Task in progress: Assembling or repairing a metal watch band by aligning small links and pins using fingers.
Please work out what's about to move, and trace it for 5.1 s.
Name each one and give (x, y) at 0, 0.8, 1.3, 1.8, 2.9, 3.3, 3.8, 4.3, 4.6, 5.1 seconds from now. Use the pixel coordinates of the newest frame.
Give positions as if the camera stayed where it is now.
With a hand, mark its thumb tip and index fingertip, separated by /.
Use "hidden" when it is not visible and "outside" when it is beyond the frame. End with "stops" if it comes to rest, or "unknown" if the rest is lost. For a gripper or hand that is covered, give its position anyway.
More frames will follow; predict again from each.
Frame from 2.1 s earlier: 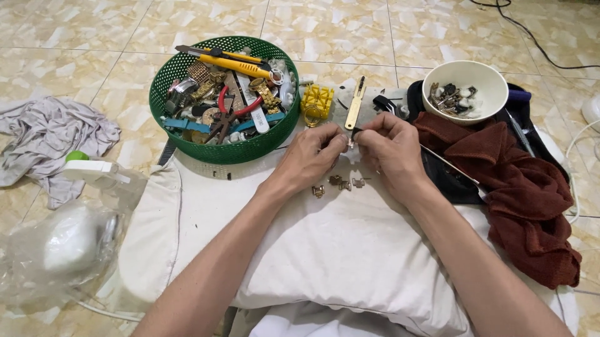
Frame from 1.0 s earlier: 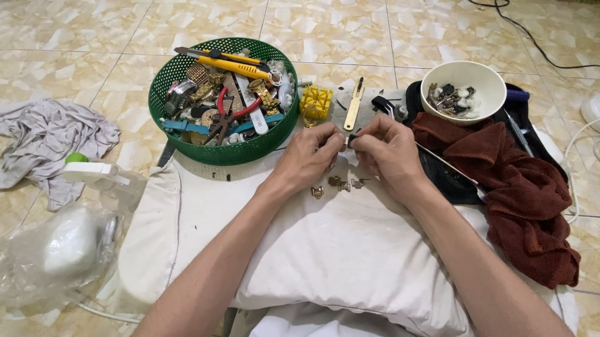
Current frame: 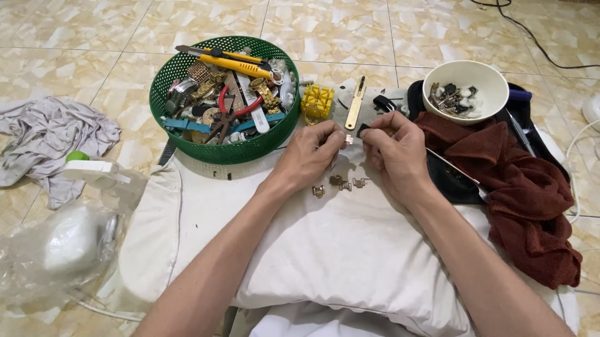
left hand: (343, 132)/(340, 147) (342, 130)/(345, 131) (343, 130)/(343, 127) (347, 141)/(350, 126) (345, 137)/(347, 128) stops
right hand: (365, 132)/(370, 127) (358, 137)/(360, 133) (356, 138)/(359, 133) (359, 140)/(362, 135) (356, 136)/(356, 130) (354, 137)/(354, 133) (356, 136)/(356, 133) (356, 135)/(355, 132) (351, 140)/(349, 136) (350, 139)/(349, 134)

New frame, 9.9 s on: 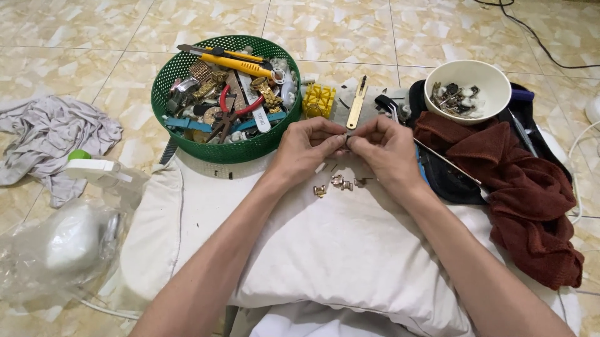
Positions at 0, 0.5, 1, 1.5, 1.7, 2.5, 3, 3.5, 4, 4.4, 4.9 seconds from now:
right hand: (353, 141)/(355, 137) (354, 142)/(355, 138) (357, 138)/(359, 136) (360, 132)/(362, 129) (354, 137)/(357, 136) (362, 130)/(365, 126) (362, 130)/(363, 127) (359, 135)/(359, 132) (355, 136)/(356, 133) (359, 130)/(360, 128) (358, 131)/(360, 128)

